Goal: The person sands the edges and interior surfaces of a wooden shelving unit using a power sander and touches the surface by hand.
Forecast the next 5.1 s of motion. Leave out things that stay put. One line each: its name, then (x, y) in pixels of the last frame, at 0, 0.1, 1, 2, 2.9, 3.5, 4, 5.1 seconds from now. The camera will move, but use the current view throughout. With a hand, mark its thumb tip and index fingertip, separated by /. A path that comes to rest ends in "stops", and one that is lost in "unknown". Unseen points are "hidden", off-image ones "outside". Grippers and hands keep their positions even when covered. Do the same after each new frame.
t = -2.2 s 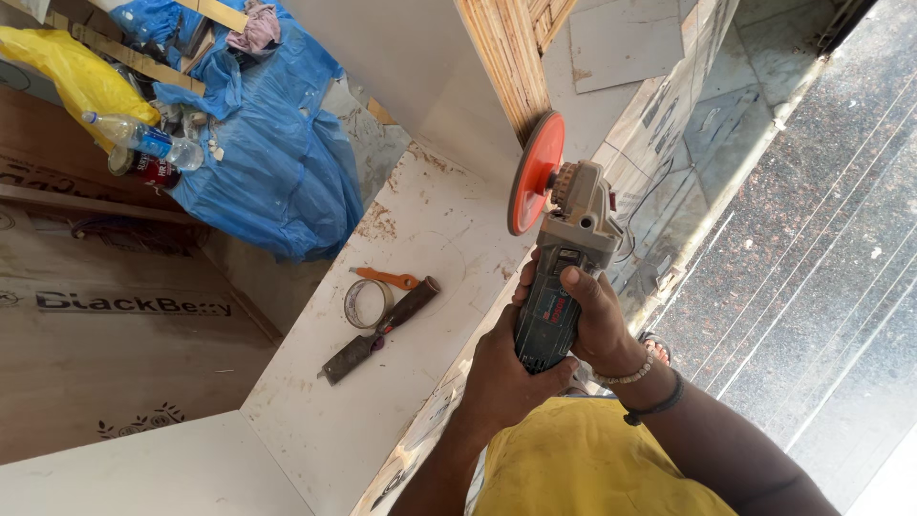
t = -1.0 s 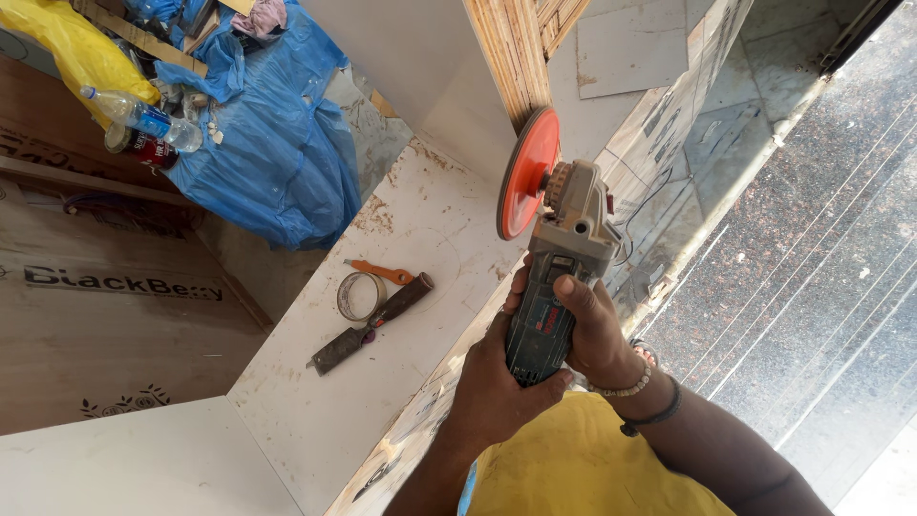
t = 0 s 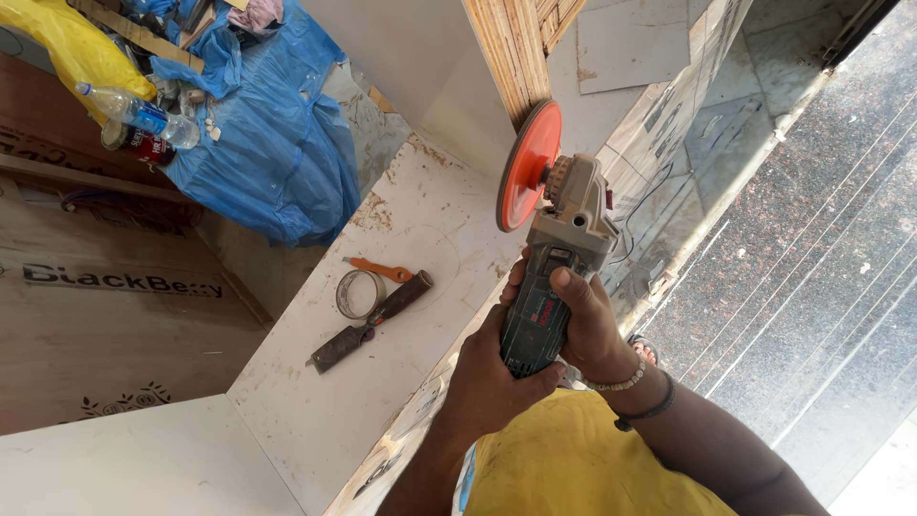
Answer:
angle grinder with orange sanding disc: (556, 251) (561, 261) (551, 264) (601, 237) (586, 239) (593, 233) (584, 237) (579, 246)
left hand: (557, 370)/(530, 315) (562, 381)/(534, 325) (550, 377)/(530, 326) (572, 361)/(571, 285) (564, 351)/(562, 287) (564, 353)/(562, 288) (561, 349)/(560, 287) (557, 356)/(555, 294)
right hand: (563, 275)/(528, 253) (566, 289)/(531, 263) (555, 295)/(524, 269) (601, 263)/(573, 232) (588, 257)/(562, 236) (591, 259)/(564, 233) (583, 257)/(558, 236) (578, 262)/(554, 243)

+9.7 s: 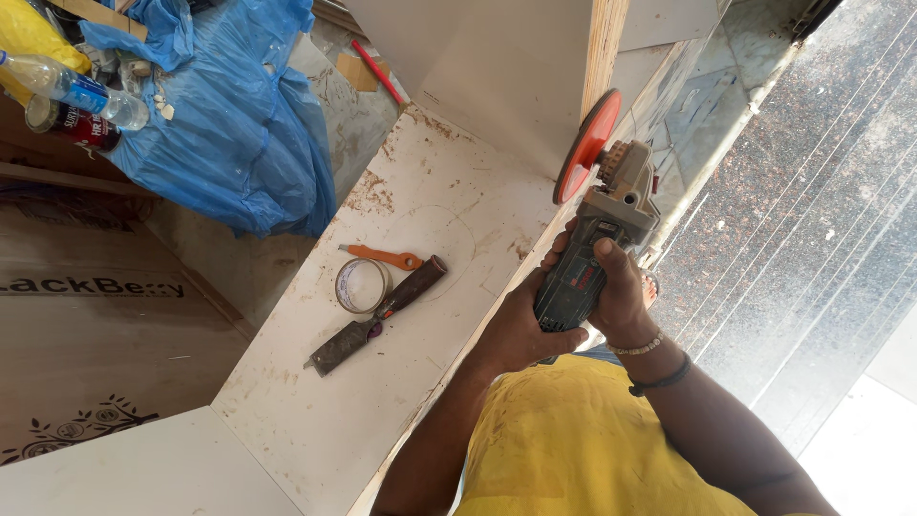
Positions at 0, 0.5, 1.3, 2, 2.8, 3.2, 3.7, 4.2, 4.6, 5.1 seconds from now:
angle grinder with orange sanding disc: (602, 229) (599, 229) (618, 239) (606, 222) (617, 223) (584, 222) (639, 256) (684, 240) (748, 201) (766, 188)
left hand: (583, 338)/(568, 281) (580, 329)/(567, 279) (595, 346)/(579, 286) (586, 327)/(570, 277) (591, 329)/(578, 276) (567, 320)/(560, 279) (600, 344)/(588, 299) (660, 344)/(630, 284) (717, 325)/(670, 272) (570, 147)/(539, 160)
right hand: (605, 244)/(571, 226) (603, 238)/(573, 224) (622, 254)/(587, 236) (610, 234)/(578, 221) (621, 235)/(587, 217) (584, 226)/(561, 218) (651, 270)/(627, 237) (703, 249)/(658, 230) (772, 210)/(718, 190) (798, 188)/(748, 165)

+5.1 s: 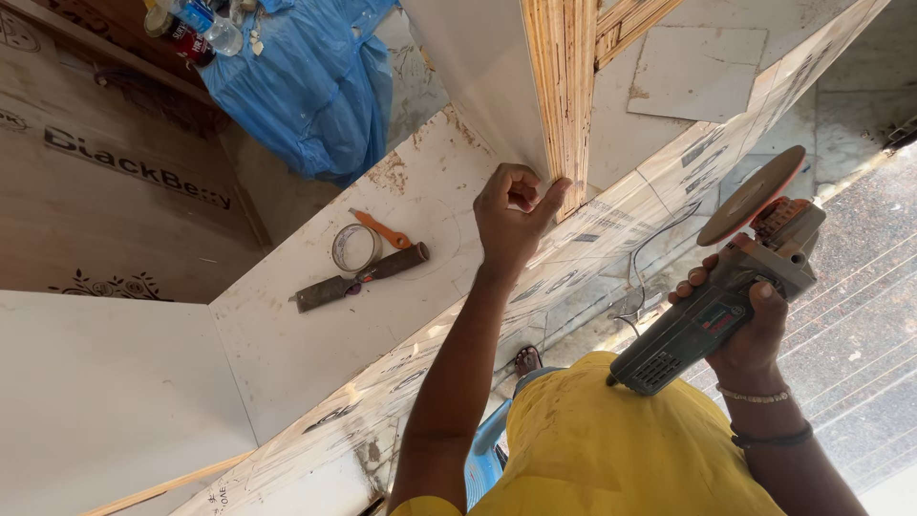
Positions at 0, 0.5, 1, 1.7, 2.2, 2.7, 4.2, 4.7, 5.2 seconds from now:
angle grinder with orange sanding disc: (736, 280) (732, 281) (714, 305) (678, 330) (670, 299) (632, 267) (711, 87) outside outside
left hand: (566, 185)/(536, 188) (568, 212)/(541, 203) (590, 151)/(542, 118) (613, 158)/(536, 98) (590, 217)/(519, 146) (571, 284)/(588, 255) (695, 278)/(679, 156) (674, 221)/(699, 80) (664, 222)/(700, 80)
right hand: (760, 288)/(731, 253) (755, 292)/(727, 258) (737, 320)/(718, 283) (689, 349)/(675, 311) (679, 317)/(674, 266) (621, 284)/(627, 232) (660, 181)/(659, 86) outside outside

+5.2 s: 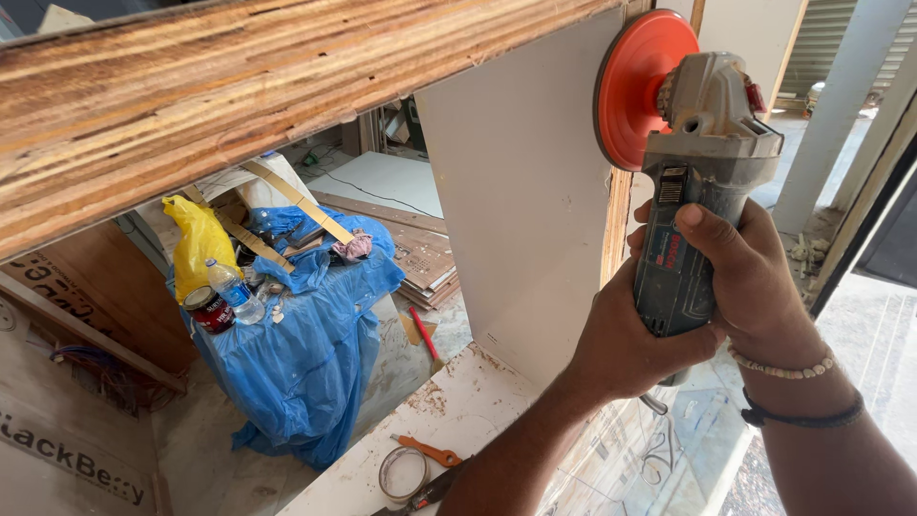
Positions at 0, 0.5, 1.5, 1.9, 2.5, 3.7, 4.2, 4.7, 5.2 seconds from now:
angle grinder with orange sanding disc: (695, 181) (685, 209) (717, 163) (708, 164) (691, 209) (668, 275) (658, 314) (679, 228) (654, 284)
left hand: (715, 335)/(693, 279) (704, 353)/(680, 295) (737, 321)/(697, 263) (729, 321)/(692, 264) (713, 355)/(674, 291) (698, 404)/(659, 338) (684, 440)/(647, 374) (694, 373)/(661, 316) (674, 410)/(641, 340)
right hand: (689, 209)/(664, 195) (677, 238)/(653, 226) (726, 179)/(679, 162) (713, 181)/(669, 168) (696, 228)/(655, 210) (677, 295)/(639, 270) (665, 337)/(629, 309) (682, 259)/(645, 232) (656, 305)/(621, 290)

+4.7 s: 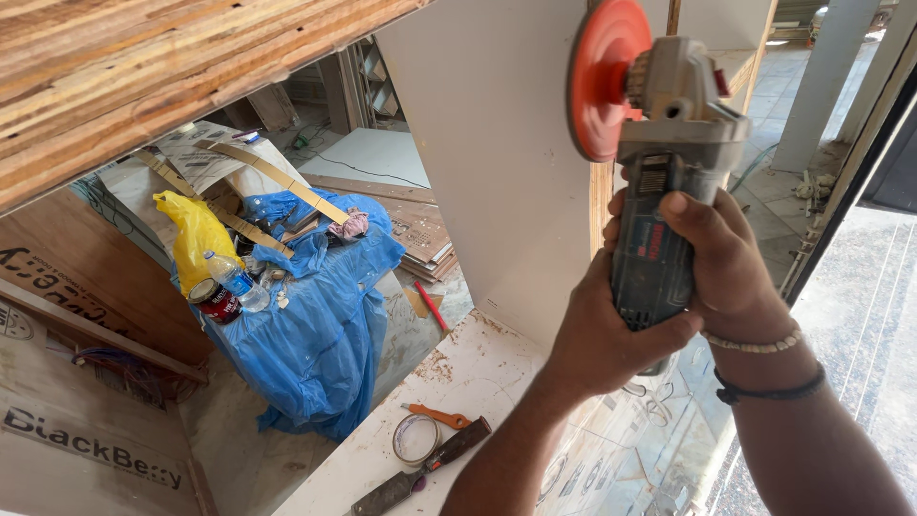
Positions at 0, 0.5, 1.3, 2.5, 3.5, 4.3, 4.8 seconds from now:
angle grinder with orange sanding disc: (669, 172) (648, 233) (638, 282) (634, 295) (631, 311) (638, 342) (664, 340)
left hand: (691, 318)/(657, 265) (673, 357)/(638, 291) (658, 396)/(625, 333) (648, 407)/(621, 347) (641, 420)/(615, 364) (653, 446)/(622, 380) (671, 450)/(639, 374)
right hand: (673, 203)/(636, 179) (651, 254)/(615, 242) (641, 304)/(608, 291) (635, 319)/(604, 306) (634, 332)/(603, 316) (640, 361)/(609, 348) (665, 361)/(637, 333)

